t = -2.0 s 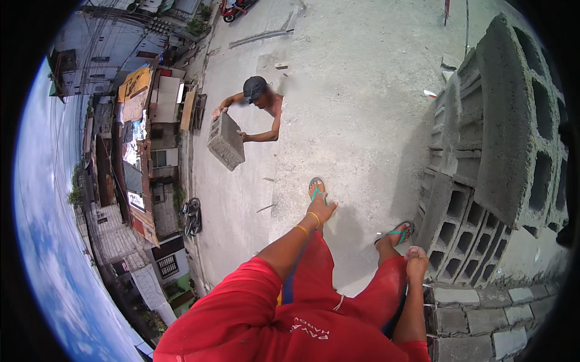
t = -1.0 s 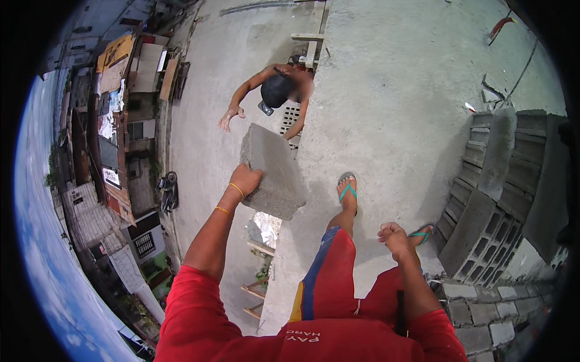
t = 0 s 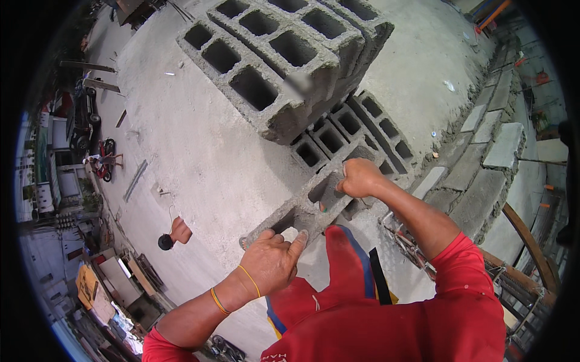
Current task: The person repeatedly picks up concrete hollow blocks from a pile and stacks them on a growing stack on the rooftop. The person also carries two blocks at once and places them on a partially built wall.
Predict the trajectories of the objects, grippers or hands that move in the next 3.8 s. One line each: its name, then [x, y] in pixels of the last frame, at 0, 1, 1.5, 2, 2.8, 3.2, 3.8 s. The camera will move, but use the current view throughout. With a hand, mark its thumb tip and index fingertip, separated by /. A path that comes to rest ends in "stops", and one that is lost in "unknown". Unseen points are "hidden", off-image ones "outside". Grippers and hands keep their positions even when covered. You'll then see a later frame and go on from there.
gray concrete hollow block: [313, 199] [348, 117] stops
gray concrete hollow block: hidden [162, 260] [142, 281] [159, 272] [218, 270] [345, 196] [360, 141]
left hand: [291, 261]/[299, 234] [272, 223]/[263, 208] [173, 272]/[162, 277] [165, 267]/[163, 267] [232, 314]/[228, 299] [315, 251]/[323, 236] [338, 188]/[341, 167]
right hand: [340, 188]/[353, 183] [349, 138]/[355, 127] [282, 255]/[284, 251] [297, 251]/[302, 249] [258, 254]/[270, 241] [369, 184]/[380, 181] [376, 128]/[387, 123]

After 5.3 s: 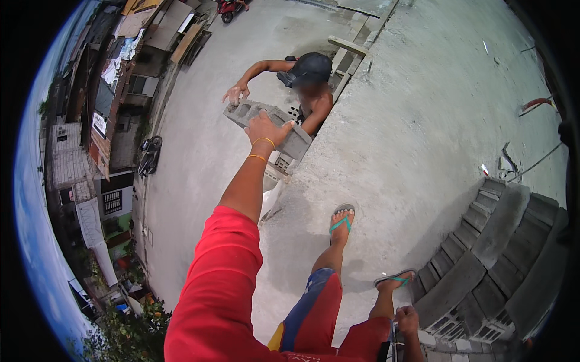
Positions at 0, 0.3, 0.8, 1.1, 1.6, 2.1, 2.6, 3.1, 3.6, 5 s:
gray concrete hollow block: [269, 129] [280, 132] [341, 258] [390, 318] [420, 360] [460, 340] [462, 338] stops
left hand: [287, 127]/[262, 120] [286, 132]/[272, 124] [326, 284]/[327, 258] outside/[366, 359] outside [445, 347]/[445, 344] [443, 346]/[451, 342] [300, 296]/[297, 284] [294, 290]/[289, 286] [289, 275]/[288, 273]
right hand: [399, 308]/[399, 311] [390, 305]/[389, 308] [415, 277]/[412, 269] [406, 303]/[415, 282] [424, 354]/[425, 349] [466, 343]/[467, 346] [470, 344]/[472, 344] [411, 358]/[407, 356] [462, 356]/[463, 351] [435, 358]/[432, 358]

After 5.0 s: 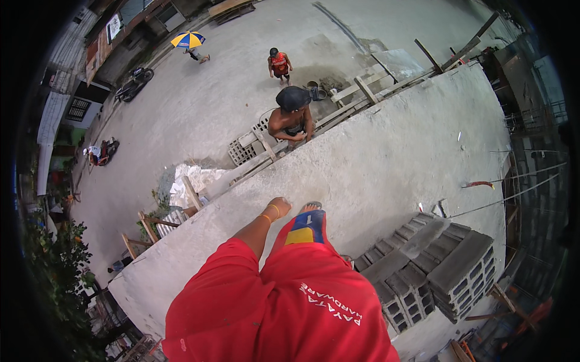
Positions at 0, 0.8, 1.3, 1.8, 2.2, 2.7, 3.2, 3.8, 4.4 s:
left hand: [292, 206]/[286, 207] [294, 211]/[291, 210] [358, 232]/[354, 225] [361, 219]/[355, 212] [418, 203]/[413, 198] [448, 221]/[443, 214] [482, 231]/[483, 225] [484, 236]/[482, 231] [460, 174]/[454, 168]
right hand: [376, 308]/[372, 311] [351, 316]/[345, 320] [318, 324]/[316, 324] [369, 325]/[367, 324] [429, 307]/[425, 306] [450, 293]/[448, 293] [450, 291]/[442, 296] [438, 292]/[429, 294] [450, 302]/[443, 305]

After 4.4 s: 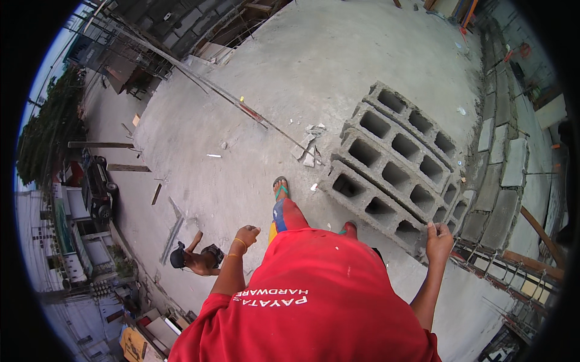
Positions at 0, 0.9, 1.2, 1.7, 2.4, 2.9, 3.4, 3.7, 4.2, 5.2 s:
gray concrete hollow block: [418, 120] [418, 120] [418, 120] [418, 120] [418, 120] [418, 120] [418, 120] [423, 127] [412, 131] [488, 73]
left hand: [259, 228]/[257, 229] [222, 142]/[222, 144] [226, 114]/[227, 117] [265, 61]/[265, 67] [320, 7]/[319, 10] [379, 32]/[380, 36] [439, 75]/[442, 82] [452, 131]/[458, 144] [433, 160]/[439, 168] [483, 64]/[479, 62]
right hand: [429, 223]/[432, 229] [391, 167]/[414, 171] [387, 165]/[411, 170] [392, 163]/[410, 171] [386, 110]/[368, 121] [373, 120]/[365, 125] [362, 123]/[355, 127] [366, 120]/[350, 121] [364, 109]/[358, 110] [474, 93]/[471, 100]

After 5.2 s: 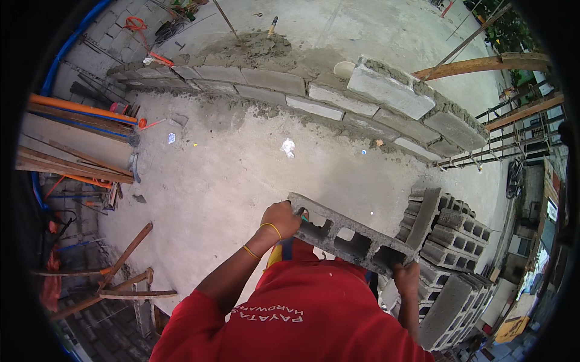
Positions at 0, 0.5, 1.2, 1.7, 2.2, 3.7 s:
gray concrete hollow block: [349, 240] [297, 123] [303, 47] [309, 50] [310, 49] [320, 63]
left hand: [299, 218]/[287, 215] [242, 135]/[233, 142] [263, 55]/[253, 58] [273, 56]/[266, 57] [274, 54]/[268, 56] [278, 69]/[284, 73]
right hand: [395, 267]/[400, 266] [354, 140]/[359, 141] [344, 70]/[353, 74] [347, 74]/[355, 78] [347, 74]/[357, 77] [358, 74]/[367, 80]

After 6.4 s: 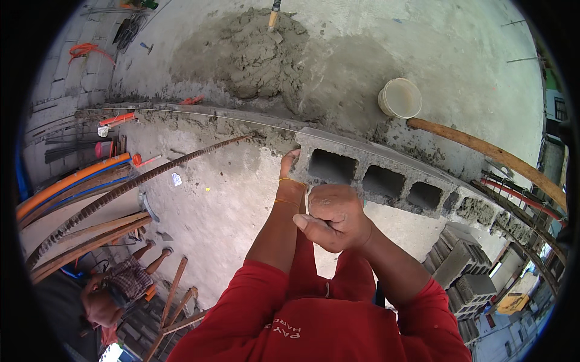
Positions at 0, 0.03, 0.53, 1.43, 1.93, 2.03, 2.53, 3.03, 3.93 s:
gray concrete hollow block: [381, 179] [380, 179] [376, 165] [415, 171] [368, 182] [370, 183] [405, 187] [406, 214] outside
left hand: [296, 152]/[306, 147] [296, 153]/[306, 148] [288, 157]/[299, 151] [274, 146]/[286, 142] [274, 151]/[286, 147] [274, 153]/[285, 149] [277, 145]/[287, 145] [301, 149]/[287, 140] [243, 231]/[242, 226]
right hand: [311, 226]/[338, 230] [286, 227]/[316, 227] [272, 203]/[288, 204] [438, 196]/[441, 211] [449, 209]/[449, 215] [443, 209]/[447, 209] [434, 193]/[439, 206] [429, 183]/[434, 191] unknown

